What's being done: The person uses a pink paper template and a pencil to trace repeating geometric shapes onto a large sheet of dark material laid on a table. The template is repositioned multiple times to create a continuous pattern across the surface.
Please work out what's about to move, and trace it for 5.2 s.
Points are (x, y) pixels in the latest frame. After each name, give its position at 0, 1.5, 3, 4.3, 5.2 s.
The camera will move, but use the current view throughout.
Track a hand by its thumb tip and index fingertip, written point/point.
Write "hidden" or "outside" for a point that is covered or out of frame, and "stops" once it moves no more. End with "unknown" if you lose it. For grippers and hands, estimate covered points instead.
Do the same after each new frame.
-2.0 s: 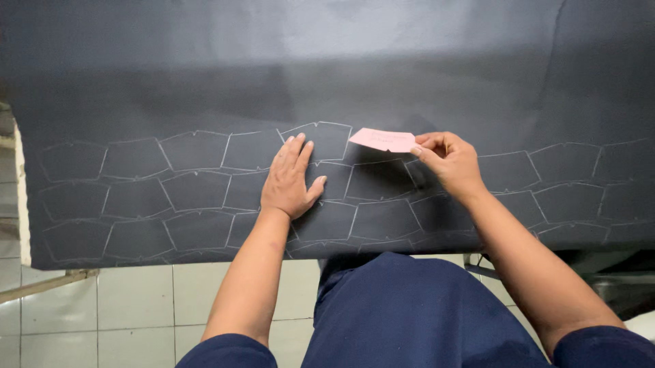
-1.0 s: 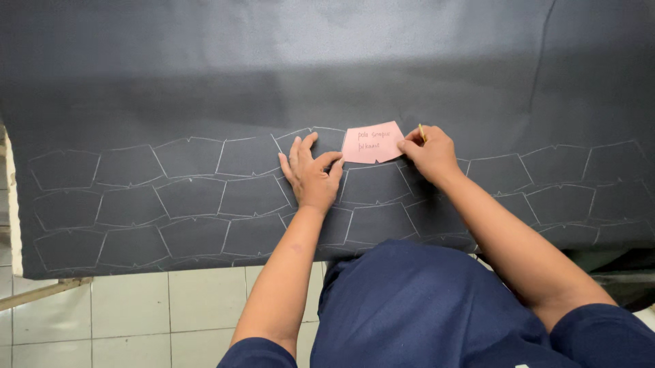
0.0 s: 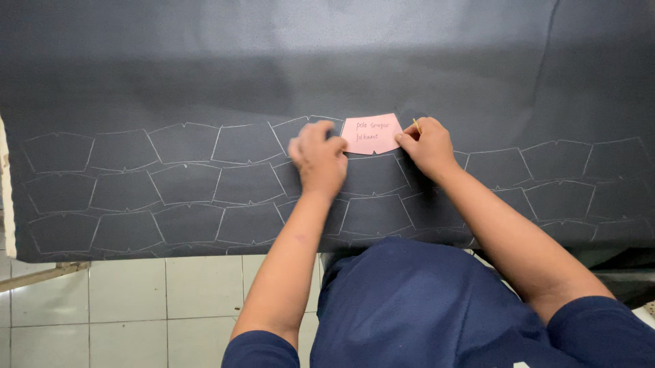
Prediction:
pink paper template: (372, 134) (360, 137) (387, 136) (386, 131) (414, 109)
thin yellow pencil: (418, 127) (351, 110) (416, 141) (356, 153) (465, 120)
left hand: (343, 155)/(344, 152) (391, 175)/(381, 144) (386, 127)/(385, 124) (371, 102)/(380, 131) (374, 159)/(366, 124)
right hand: (399, 136)/(409, 137) (346, 110)/(348, 109) (412, 145)/(411, 144) (358, 157)/(353, 154) (446, 119)/(443, 114)

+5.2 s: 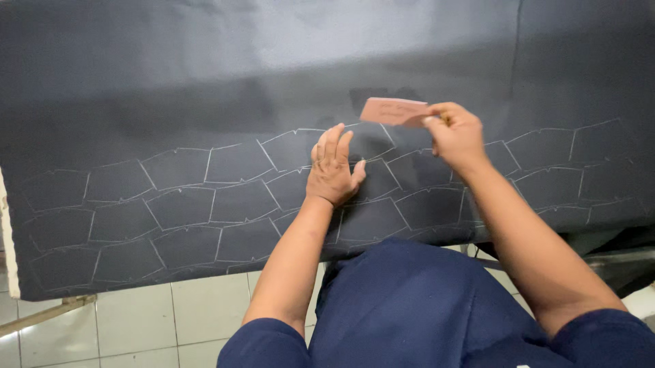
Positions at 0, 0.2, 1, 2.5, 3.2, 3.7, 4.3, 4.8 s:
pink paper template: (395, 112) (432, 112) (416, 127) (415, 128) (412, 120) (396, 134) (412, 128) (413, 127)
thin yellow pencil: (445, 119) (482, 104) (453, 115) (453, 106) (396, 133) (390, 113) (429, 102) (435, 99)
left hand: (362, 165)/(350, 132) (361, 161)/(350, 135) (389, 142)/(382, 126) (415, 146)/(412, 145) (426, 169)/(427, 154) (429, 156)/(423, 139) stops
right hand: (426, 119)/(424, 114) (471, 117)/(463, 110) (438, 129)/(443, 108) (440, 126)/(452, 107) (392, 140)/(398, 141) (383, 116)/(385, 116) (422, 103)/(423, 103) (427, 101)/(427, 102)

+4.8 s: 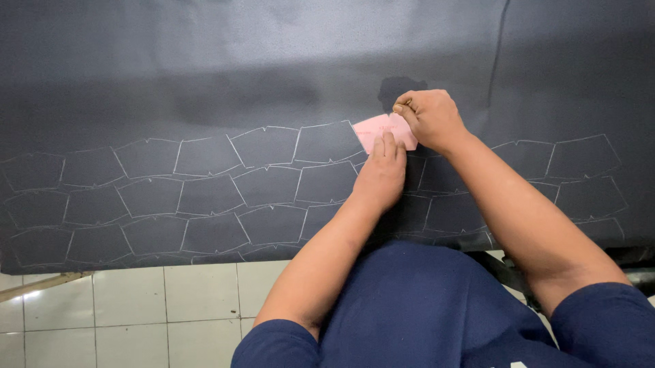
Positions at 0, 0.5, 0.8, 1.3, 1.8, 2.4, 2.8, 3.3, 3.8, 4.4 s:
pink paper template: (385, 131) (391, 128) (398, 131) (398, 132) (402, 126) (393, 131) (413, 113) (457, 128) (453, 128) (453, 130)
thin yellow pencil: (404, 104) (437, 111) (434, 131) (429, 145) (383, 150) (427, 124) (452, 117) (477, 120) (500, 122) hidden
left hand: (398, 165)/(396, 140) (396, 173)/(399, 148) (397, 147)/(400, 141) (384, 112)/(386, 130) (383, 111)/(388, 128) (383, 156)/(388, 141) (380, 155)/(371, 128) (426, 153)/(419, 139) (423, 148)/(420, 145) (422, 152)/(420, 150)
right hand: (396, 106)/(397, 106) (434, 110)/(434, 110) (427, 132)/(429, 131) (421, 147)/(422, 148) (380, 155)/(380, 152) (415, 138)/(425, 117) (449, 122)/(453, 118) (489, 135)/(493, 128) (484, 129)/(486, 124) (487, 133)/(487, 127)

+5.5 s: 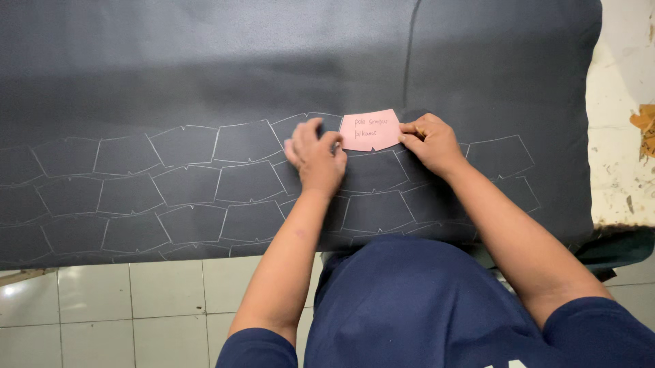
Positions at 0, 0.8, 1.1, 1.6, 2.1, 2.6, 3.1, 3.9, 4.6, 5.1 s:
pink paper template: (370, 131) (365, 130) (363, 132) (357, 132) (366, 128) (375, 128) (384, 129) (384, 126) (383, 127) (379, 130)
thin yellow pencil: (421, 132) (340, 125) (339, 123) (344, 105) (379, 100) (406, 113) (417, 137) (385, 146) (354, 149) (416, 122)
left hand: (340, 152)/(342, 148) (386, 170)/(377, 136) (386, 169)/(376, 136) (386, 168)/(375, 136) (386, 169)/(382, 134) (379, 147)/(384, 139) (381, 116)/(377, 134) (379, 114)/(373, 126) (364, 98)/(371, 127) (363, 147)/(365, 135)
right hand: (403, 137)/(400, 127) (334, 130)/(337, 131) (333, 130)/(335, 131) (338, 108)/(342, 106) (371, 105)/(375, 103) (402, 114)/(403, 113) (411, 137)/(413, 137) (381, 149)/(383, 149) (355, 152)/(351, 151) (410, 125)/(407, 117)

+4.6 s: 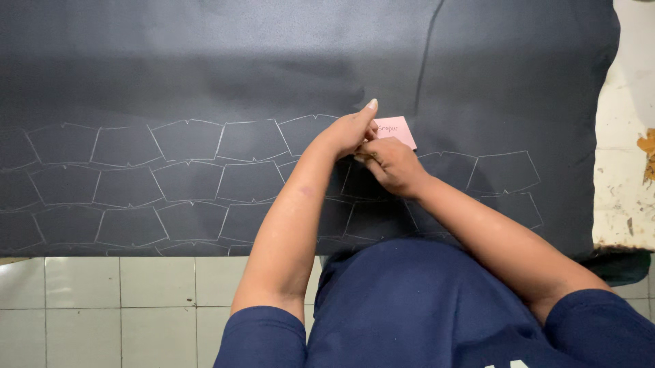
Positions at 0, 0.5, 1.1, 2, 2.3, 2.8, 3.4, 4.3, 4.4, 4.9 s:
pink paper template: (391, 133) (388, 137) (463, 123) (442, 130) (442, 130) (443, 131) (433, 128) (424, 134) (424, 133) (433, 128)
thin yellow pencil: (362, 154) (426, 131) (517, 125) (490, 123) (489, 122) (485, 125) (436, 124) (421, 109) (432, 105) (458, 104)
left hand: (375, 103)/(379, 132) (370, 152)/(373, 141) (379, 136)/(374, 127) (408, 131)/(408, 120) (408, 129)/(408, 119) (415, 134)/(418, 131) (446, 178)/(451, 154) (447, 175)/(451, 156) (448, 176)/(449, 152) (449, 170)/(452, 141)
right hand: (363, 158)/(359, 156) (420, 133)/(416, 125) (499, 130)/(494, 125) (467, 135)/(480, 114) (466, 133)/(479, 116) (465, 136)/(479, 117) (434, 127)/(434, 130) (415, 110)/(416, 111) (424, 108)/(425, 109) (450, 104)/(451, 107)

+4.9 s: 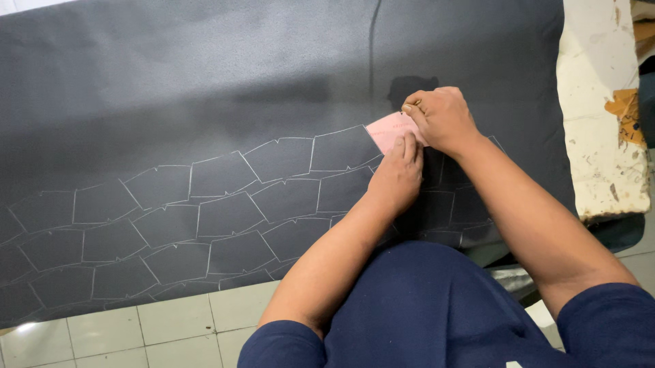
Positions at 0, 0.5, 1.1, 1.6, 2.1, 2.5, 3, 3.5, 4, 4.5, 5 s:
pink paper template: (396, 131) (398, 131) (407, 126) (415, 126) (418, 125) (416, 123) (423, 142) (476, 121) (469, 122) stops
thin yellow pencil: (412, 105) (420, 102) (453, 107) (450, 139) (426, 147) (419, 143) (459, 139) (533, 113) (520, 115) stops
left hand: (419, 169)/(417, 140) (420, 172)/(416, 141) (421, 157)/(420, 145) (420, 124)/(409, 135) (414, 114)/(409, 136) (412, 134)/(404, 133) (409, 142)/(403, 133) (436, 151)/(437, 132) (438, 148)/(435, 136) stops
right hand: (404, 107)/(407, 109) (411, 103)/(413, 103) (447, 106)/(446, 107) (445, 137)/(444, 137) (420, 150)/(418, 148) (418, 149)/(414, 152) (465, 138)/(451, 143) (505, 118)/(509, 118) (495, 119)/(499, 119) stops

